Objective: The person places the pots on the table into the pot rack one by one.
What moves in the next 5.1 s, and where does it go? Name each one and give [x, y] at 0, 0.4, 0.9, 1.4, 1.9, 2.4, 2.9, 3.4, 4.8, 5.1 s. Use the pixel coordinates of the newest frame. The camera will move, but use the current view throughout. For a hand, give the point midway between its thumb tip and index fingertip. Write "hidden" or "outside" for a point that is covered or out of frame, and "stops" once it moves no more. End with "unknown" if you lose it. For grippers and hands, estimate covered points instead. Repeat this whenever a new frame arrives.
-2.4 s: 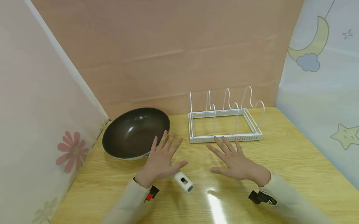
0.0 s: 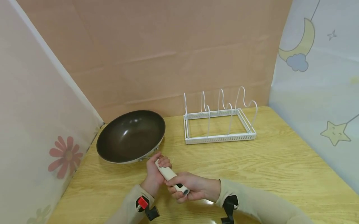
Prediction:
white wok with dark interior and cream handle: [131, 137] [130, 136] [122, 117] [119, 107] [122, 95] [127, 85] [137, 77] [146, 69] [176, 59] [184, 62]
left hand: [161, 158] [162, 159] [161, 147] [163, 140] [168, 137] [174, 136] [181, 136] [186, 133] [206, 131] [210, 132]
right hand: [169, 186] [170, 189] [171, 181] [175, 176] [179, 176] [183, 174] [190, 175] [194, 173] [210, 174] [213, 175]

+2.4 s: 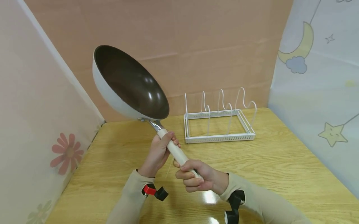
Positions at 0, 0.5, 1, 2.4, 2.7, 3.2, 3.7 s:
white wok with dark interior and cream handle: [130, 84] [139, 77] [148, 68] [178, 60] [185, 62] [189, 67] [194, 73]
left hand: [174, 134] [181, 135] [187, 132] [206, 130] [210, 131] [214, 132] [218, 134]
right hand: [183, 171] [190, 172] [194, 170] [208, 171] [211, 172] [216, 172] [219, 172]

